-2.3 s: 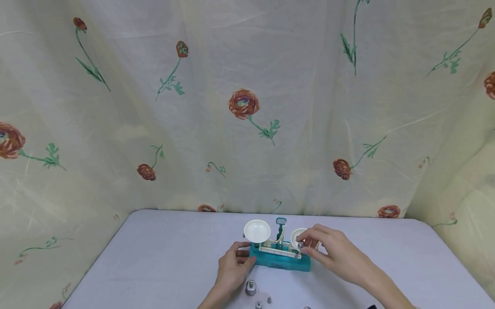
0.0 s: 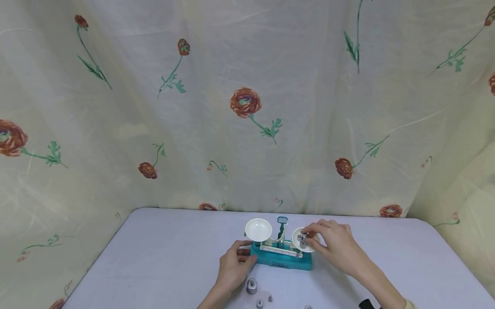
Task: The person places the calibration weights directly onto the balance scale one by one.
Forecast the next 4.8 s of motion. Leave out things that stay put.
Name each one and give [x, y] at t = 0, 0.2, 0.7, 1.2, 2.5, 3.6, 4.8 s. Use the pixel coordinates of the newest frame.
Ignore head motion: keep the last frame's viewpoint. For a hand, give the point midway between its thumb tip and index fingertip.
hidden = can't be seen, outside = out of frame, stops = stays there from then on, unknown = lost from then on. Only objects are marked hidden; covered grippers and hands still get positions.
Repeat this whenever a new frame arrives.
right hand: [305, 233] [305, 233] [305, 232] [307, 231] [307, 238] [305, 272] [307, 298]

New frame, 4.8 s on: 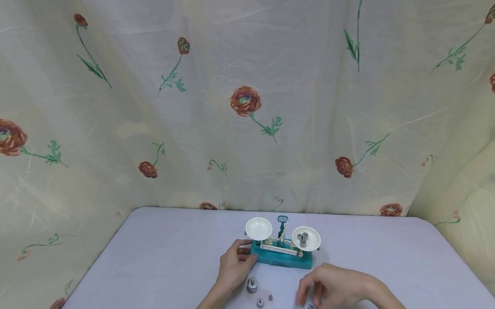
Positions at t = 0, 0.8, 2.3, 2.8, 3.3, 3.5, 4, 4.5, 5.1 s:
medium steel calibration weight: [309, 306] [309, 305] [306, 290] [305, 278] [305, 270] [306, 260] [309, 248] [313, 241] [311, 241]
right hand: [307, 296] [309, 298] [304, 284] [303, 273] [303, 265] [305, 256] [307, 243] [311, 237] [309, 236]

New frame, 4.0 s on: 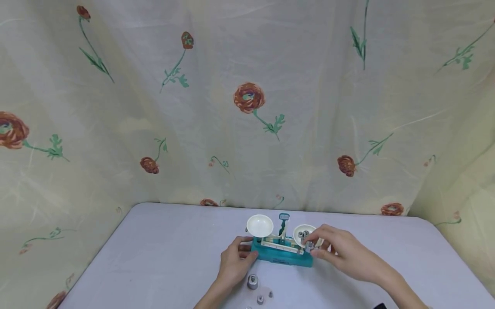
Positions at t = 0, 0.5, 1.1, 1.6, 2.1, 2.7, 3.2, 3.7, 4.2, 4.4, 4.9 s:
left hand: [260, 238] [260, 238] [260, 238] [260, 238] [260, 238] [260, 238] [260, 239] [260, 241] [258, 245] [259, 252] [258, 269]
right hand: [308, 241] [312, 235] [310, 235] [307, 235] [307, 233] [309, 234] [315, 224] [317, 230] [313, 240] stops

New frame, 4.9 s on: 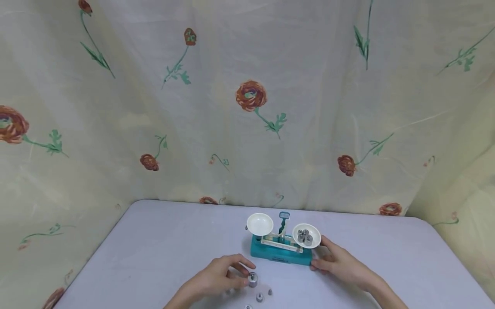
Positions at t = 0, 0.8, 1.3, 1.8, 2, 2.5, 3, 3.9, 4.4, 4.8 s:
large steel calibration weight: [252, 280] [253, 280] [253, 279] [252, 280] [253, 279] [253, 279] [250, 264] [252, 253] [249, 237] [246, 223]
left hand: [257, 267] [260, 272] [262, 273] [262, 273] [262, 273] [262, 273] [260, 260] [263, 247] [260, 232] [257, 221]

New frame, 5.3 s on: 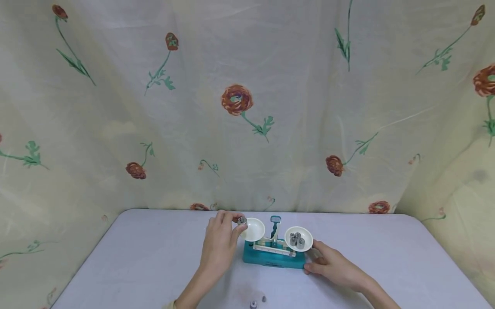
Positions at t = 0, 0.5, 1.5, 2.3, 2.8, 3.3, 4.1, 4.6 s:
large steel calibration weight: [241, 221] [245, 217] [249, 221] [250, 223] stops
left hand: [250, 218] [253, 214] [258, 217] [259, 219] [259, 218] [254, 214] [260, 241] [263, 263]

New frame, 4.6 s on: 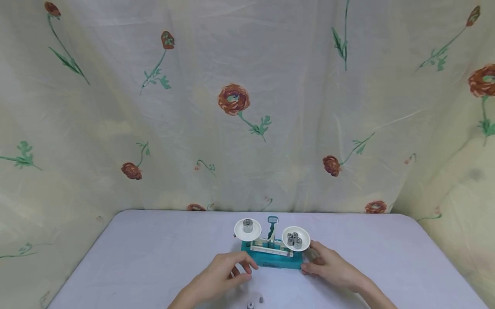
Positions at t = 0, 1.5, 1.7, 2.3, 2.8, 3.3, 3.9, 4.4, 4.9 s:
small steel calibration weight: [251, 306] [251, 306] [251, 306] [251, 305] [250, 305] [251, 305] [251, 304] [252, 299] [250, 285]
left hand: [260, 264] [260, 293] [261, 293] [260, 295] [259, 297] [258, 296] [258, 295] [258, 289] [257, 278]

